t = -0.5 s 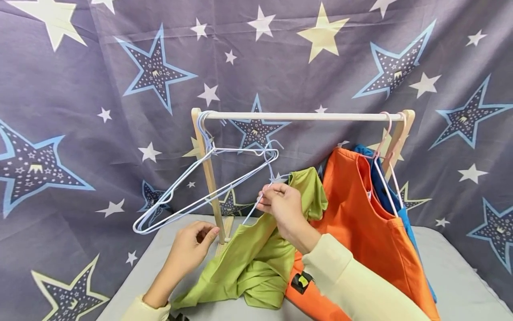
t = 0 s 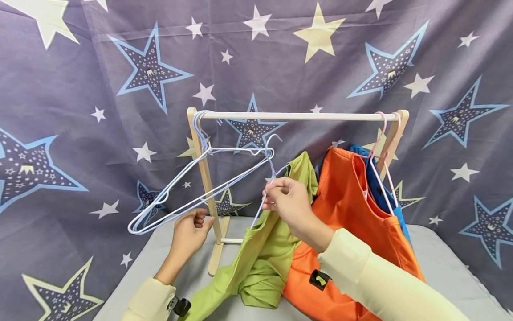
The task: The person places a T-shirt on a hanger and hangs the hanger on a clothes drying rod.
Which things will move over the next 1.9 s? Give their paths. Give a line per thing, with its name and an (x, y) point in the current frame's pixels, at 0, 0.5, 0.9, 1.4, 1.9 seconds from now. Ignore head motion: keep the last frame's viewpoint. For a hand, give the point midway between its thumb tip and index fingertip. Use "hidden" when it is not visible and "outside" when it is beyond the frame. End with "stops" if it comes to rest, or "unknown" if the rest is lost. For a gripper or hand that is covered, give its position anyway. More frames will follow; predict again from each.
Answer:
green T-shirt: (263, 245) (269, 248) (288, 243) (306, 237) (323, 235)
light blue hanger: (272, 178) (292, 171) (313, 159) (337, 149) (354, 150)
right hand: (260, 188) (282, 178) (304, 168) (326, 159) (344, 159)

